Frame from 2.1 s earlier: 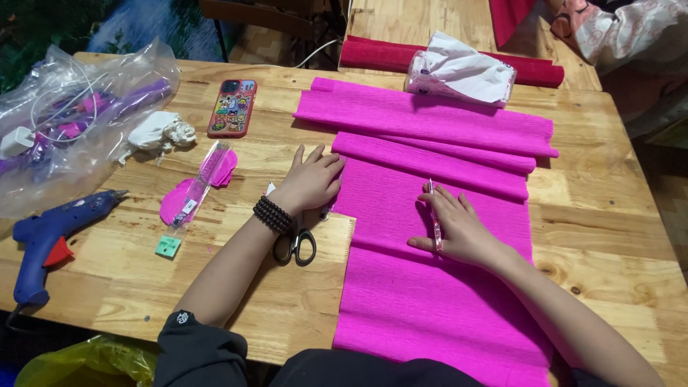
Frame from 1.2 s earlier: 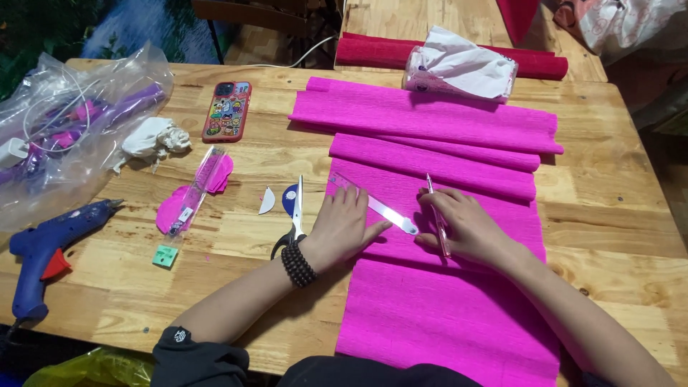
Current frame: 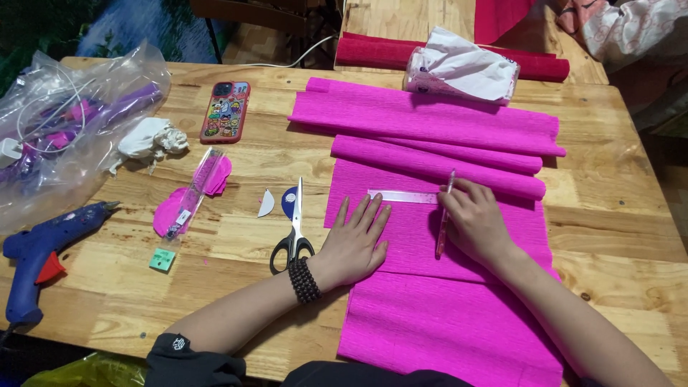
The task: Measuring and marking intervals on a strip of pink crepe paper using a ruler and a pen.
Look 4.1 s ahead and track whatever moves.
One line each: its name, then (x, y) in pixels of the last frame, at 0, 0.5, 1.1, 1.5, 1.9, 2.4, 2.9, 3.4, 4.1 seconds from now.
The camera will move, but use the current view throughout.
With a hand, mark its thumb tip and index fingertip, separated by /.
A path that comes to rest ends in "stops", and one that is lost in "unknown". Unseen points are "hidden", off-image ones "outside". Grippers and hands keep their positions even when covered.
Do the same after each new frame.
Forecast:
left hand: (385, 245)/(389, 208) (385, 245)/(394, 208) (385, 245)/(393, 208) (385, 244)/(394, 206) (393, 227)/(393, 200) (391, 230)/(393, 201) stops
right hand: (452, 222)/(441, 199) (434, 223)/(427, 212) stops

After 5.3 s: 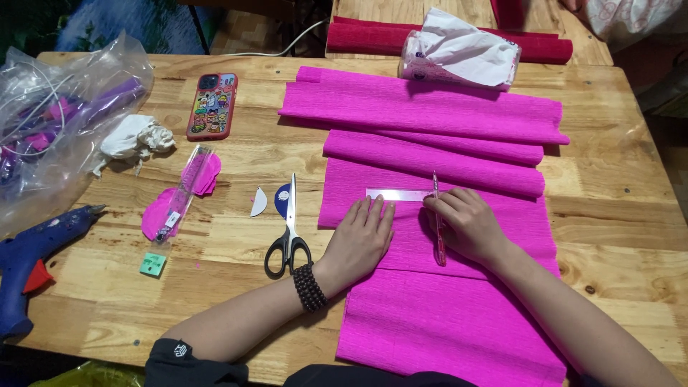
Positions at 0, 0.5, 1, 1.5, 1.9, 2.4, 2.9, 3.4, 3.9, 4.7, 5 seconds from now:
left hand: (392, 232)/(392, 207) (350, 212)/(348, 195) (349, 213)/(368, 189) (350, 217)/(365, 196) (350, 216)/(364, 197) (366, 209)/(386, 192) (365, 209)/(389, 193) (365, 206)/(386, 193) (362, 208)/(384, 195) stops

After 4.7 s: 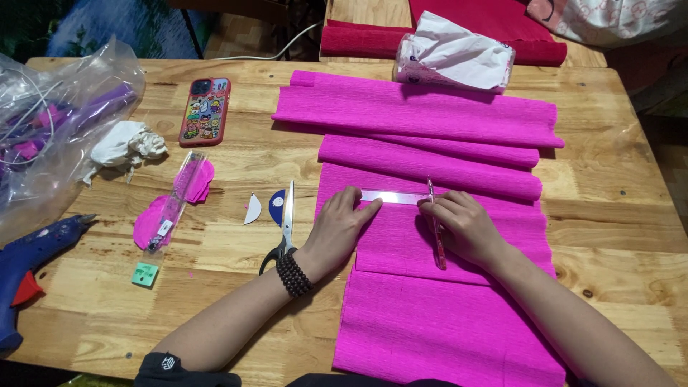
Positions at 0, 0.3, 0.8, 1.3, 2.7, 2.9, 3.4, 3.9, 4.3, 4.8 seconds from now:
red pen: (436, 223) (436, 223) (436, 221) (435, 222) (461, 167) (442, 165) (451, 186) stops
right hand: (430, 221)/(419, 210) (430, 220)/(420, 208) (430, 219)/(421, 208) (433, 221)/(420, 208) (424, 171)/(418, 173) (405, 189)/(411, 178) (414, 183)/(418, 189) stops

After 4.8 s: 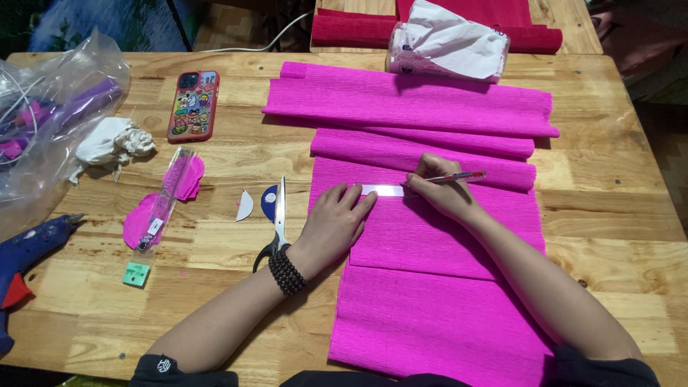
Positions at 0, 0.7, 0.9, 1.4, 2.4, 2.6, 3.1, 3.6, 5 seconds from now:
small metal ruler: (393, 190) (388, 190) (370, 182) (381, 205) (387, 219) (385, 213) (390, 213) stops
red pen: (445, 177) (453, 180) (439, 195) (432, 199) (427, 226) (427, 219) (454, 173) (444, 185) (435, 200)
left hand: (360, 218)/(375, 195) (356, 213)/(367, 191) (341, 195)/(343, 172) (372, 213)/(363, 186) (396, 228)/(395, 184) (397, 231)/(392, 179) (397, 228)/(397, 179) stops
right hand: (408, 177)/(413, 183) (419, 153)/(408, 152) (412, 199)/(418, 175) (410, 234)/(417, 176) (402, 269)/(406, 199) (404, 264)/(407, 193) (428, 162)/(407, 169) (413, 182)/(412, 180) (408, 184)/(414, 191)

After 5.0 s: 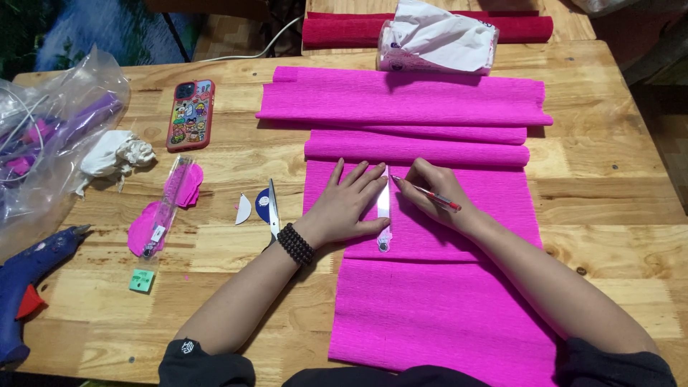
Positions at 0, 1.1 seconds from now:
right hand: (400, 180)/(406, 186) (396, 181)/(403, 204)

